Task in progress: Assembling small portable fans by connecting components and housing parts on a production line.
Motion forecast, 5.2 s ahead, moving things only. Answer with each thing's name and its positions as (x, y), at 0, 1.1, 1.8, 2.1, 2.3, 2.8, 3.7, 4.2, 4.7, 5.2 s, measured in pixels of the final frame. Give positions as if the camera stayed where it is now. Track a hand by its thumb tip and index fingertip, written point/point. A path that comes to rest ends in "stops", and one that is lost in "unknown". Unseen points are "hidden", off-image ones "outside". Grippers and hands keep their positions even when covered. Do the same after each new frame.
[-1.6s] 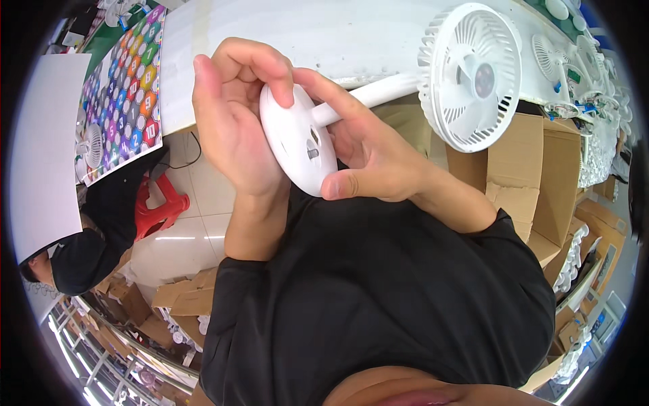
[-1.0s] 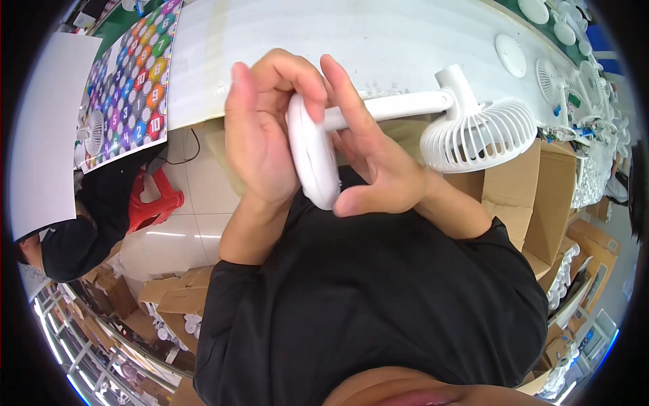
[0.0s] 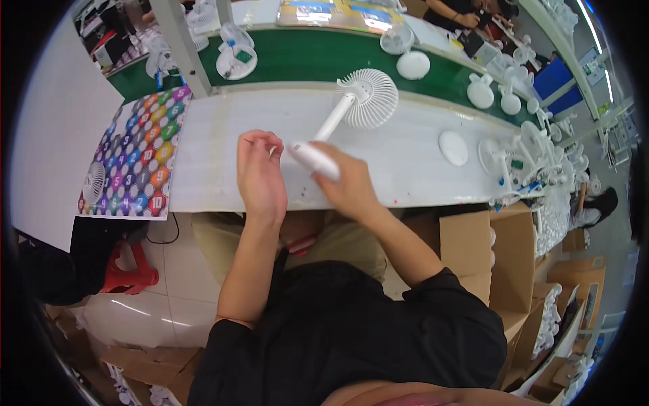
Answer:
white portable fan: (340, 114) (400, 83) stops
white portable fan: (236, 55) (255, 60) (356, 164) (343, 180) (347, 191) (339, 188) (334, 185) (346, 161) (351, 166) (344, 162)
blue cylindrical battery: hidden hidden hidden (345, 239) (345, 239) (345, 239) (345, 239) (345, 239) (370, 204) (349, 165)
left hand: (252, 144)/(262, 140) (247, 165)/(248, 164) (350, 203)/(358, 184) (339, 213)/(341, 190) (344, 216)/(343, 199) (329, 197)/(325, 178) (309, 191)/(306, 175) (319, 174)/(316, 156) (323, 181)/(320, 165) (318, 178)/(310, 166)
right hand: (318, 181)/(312, 146) (249, 53)/(249, 51) (384, 170)/(378, 160) (370, 187)/(365, 167) (374, 177)/(375, 151) (358, 187)/(344, 171) (338, 166)/(322, 164) (383, 207)/(410, 163) (382, 217)/(377, 196) (366, 178)/(372, 163)

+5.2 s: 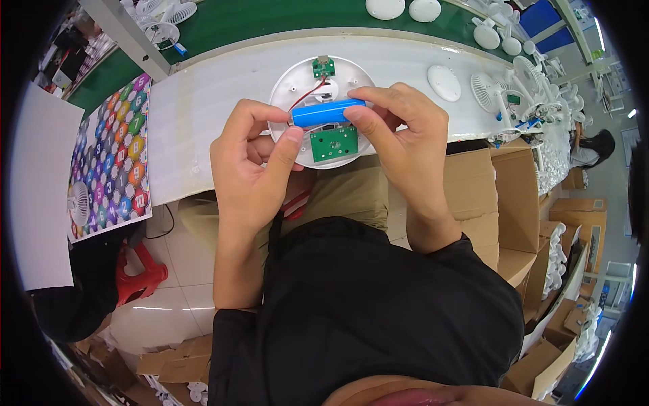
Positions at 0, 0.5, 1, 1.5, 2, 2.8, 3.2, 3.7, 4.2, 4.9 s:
white portable fan: (322, 110) (327, 100) (312, 112) (326, 120) (313, 121) (304, 140) (313, 148) (314, 142) (316, 165) (328, 168)
blue cylindrical battery: (329, 113) (317, 106) (299, 120) (324, 131) hidden hidden hidden hidden hidden hidden
round white base cover: (444, 83) (444, 83) (437, 82) (422, 132) (324, 136) (322, 183) (327, 193) (274, 178) (278, 206) (285, 216)
left hand: (295, 134)/(282, 121) (294, 134)/(283, 116) (267, 138)/(264, 125) (281, 146)/(260, 105) (281, 167)/(254, 128) (300, 207)/(279, 166) (298, 206)/(289, 178) (201, 134)/(241, 138) (240, 188)/(274, 185) (228, 175)/(272, 189)
right hand: (352, 125)/(357, 106) (382, 89)/(377, 67) (438, 84)/(453, 86) (449, 130)/(459, 87) (350, 132)/(351, 89) (336, 189)/(336, 135) (338, 208)/(328, 152) (307, 197)/(292, 145) (297, 222)/(263, 169) (301, 230)/(270, 177)

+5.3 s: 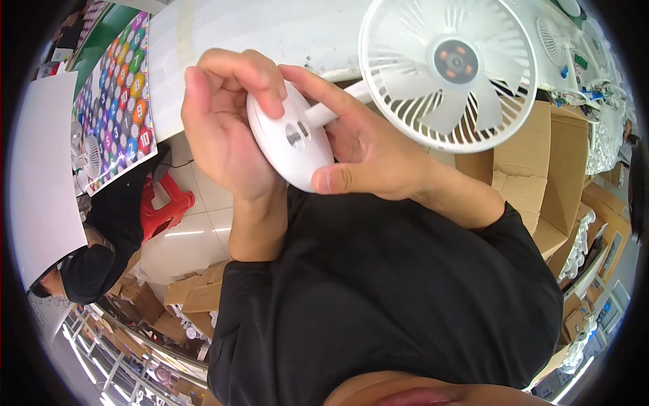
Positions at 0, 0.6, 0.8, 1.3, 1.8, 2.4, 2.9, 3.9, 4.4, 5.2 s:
white portable fan: (363, 93) (142, 199) (246, 142) hidden outside hidden hidden hidden hidden hidden
white portable fan: hidden hidden hidden hidden hidden hidden hidden (243, 35) (249, 36) outside
blue cylindrical battery: hidden hidden hidden hidden hidden hidden hidden (320, 146) (355, 130) (388, 92)
round white base cover: (276, 144) (187, 203) (232, 225) hidden outside hidden hidden hidden hidden hidden
left hand: (180, 78)/(254, 92) (153, 125)/(244, 134) (186, 182)/(288, 170) (192, 146)/(258, 137) (249, 20)/(261, 21) (276, 42)/(275, 47) (269, 40)/(271, 44) (247, 29)/(231, 21) (257, 44)/(239, 24) (275, 27)/(266, 2)
right hand: (311, 179)/(282, 78) (296, 202)/(271, 64) (310, 219)/(264, 66) (299, 199)/(251, 73) outside outside outside (279, 8)/outside (293, 1)/(252, 4) outside

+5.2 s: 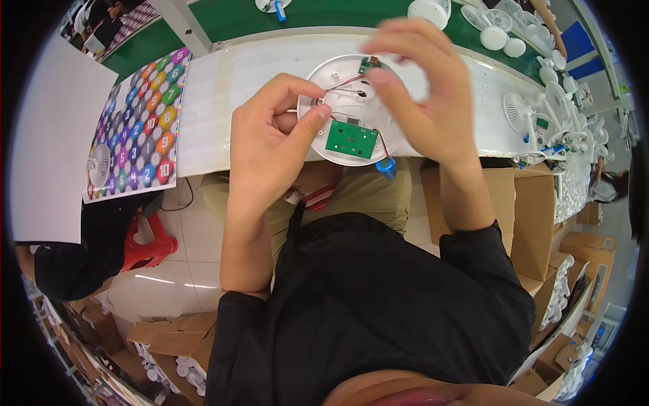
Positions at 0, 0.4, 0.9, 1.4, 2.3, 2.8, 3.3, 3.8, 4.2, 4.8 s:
white portable fan: (352, 110) (343, 87) (358, 98) (342, 94) (260, 98) (247, 81) (269, 85) (319, 100) (337, 87) (307, 74)
blue cylindrical battery: (386, 167) (398, 124) (401, 81) (339, 95) (241, 91) (236, 58) (275, 78) (314, 99) (333, 86) (304, 74)
round white base cover: hidden hidden hidden hidden hidden hidden (472, 243) (498, 240) (525, 164) (444, 85)
stack of white base covers: hidden hidden hidden hidden hidden (472, 241) (468, 244) (498, 243) (526, 167) (447, 92)
left hand: (323, 116)/(320, 98) (317, 101)/(310, 90) (332, 116)/(324, 102) (325, 110)/(310, 99) (234, 96)/(238, 96) (234, 66)/(233, 50) (297, 71)/(290, 59) (291, 107)/(292, 103) (292, 93)/(296, 84) (272, 87)/(272, 75)
right hand: (382, 75)/(373, 56) (404, 150)/(381, 147) (409, 103)/(409, 70) (368, 98)/(361, 81) (536, 193)/(535, 189) (474, 236)/(484, 230) (472, 244)/(485, 239) (508, 235)/(515, 230) (540, 182)/(541, 161) (459, 91)/(469, 81)

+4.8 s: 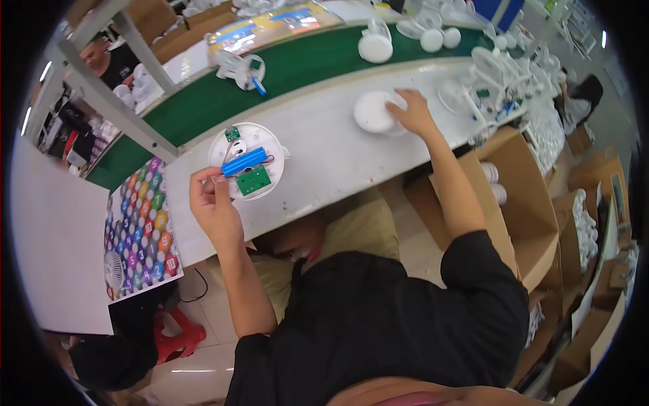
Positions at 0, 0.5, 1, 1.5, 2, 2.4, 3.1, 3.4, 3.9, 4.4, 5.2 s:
white portable fan: (247, 160) (253, 178) (262, 183) (266, 178) (259, 180) (261, 185) (261, 189) (265, 192) (262, 176) (284, 193) (286, 207)
blue cylindrical battery: (244, 161) (251, 183) (264, 190) hidden hidden hidden hidden hidden hidden hidden hidden
round white base cover: (376, 111) (357, 115) (339, 131) (282, 184) (275, 202) (275, 207) (273, 211) (277, 217) (247, 214) (269, 235) (268, 253)
left hand: (225, 180)/(222, 171) (228, 196)/(225, 187) (236, 203)/(219, 182) (256, 210)/(242, 189) (261, 235)/(242, 214) (259, 234)/(241, 210) (254, 235)/(239, 212) (253, 238)/(247, 218) (206, 196)/(229, 200) (227, 222)/(258, 225) (220, 231)/(256, 231)
right hand: (391, 110)/(397, 95) (365, 123)/(365, 100) (353, 129)/(355, 101) (297, 172)/(303, 138) (288, 202)/(291, 164) (290, 208)/(287, 174) (286, 215)/(281, 182) (283, 225)/(267, 196) (268, 225)/(252, 196) (277, 232)/(254, 202) (281, 261)/(253, 219)

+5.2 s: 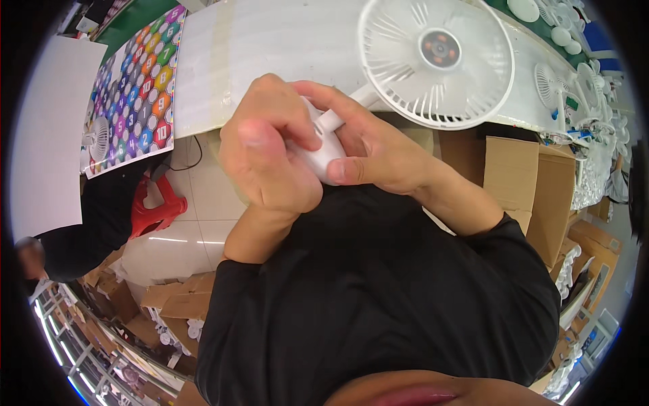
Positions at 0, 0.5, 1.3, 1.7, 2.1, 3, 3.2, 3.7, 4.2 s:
white portable fan: (370, 95) (379, 98) (370, 103) (334, 45) (325, 53) (340, 91) (343, 104) (355, 96) (362, 96)
round white base cover: (312, 157) (305, 156) (298, 178) (297, 104) (295, 85) (276, 144) (273, 154) (268, 144) (290, 171)
left hand: (244, 101)/(309, 117) (225, 111)/(305, 129) (234, 113)/(300, 139) (254, 48)/(264, 50) (292, 49)/(295, 64) (224, 79)/(268, 110) (226, 88)/(272, 122) (192, 90)/(246, 68) (231, 126)/(279, 110)
right hand: (326, 173)/(296, 94) (318, 178)/(299, 84) (319, 198)/(288, 83) (318, 130)/(296, 68) (309, 124)/(293, 91) (287, 159)/(274, 82) (280, 163)/(270, 93) (307, 171)/(289, 50) (315, 208)/(281, 72)

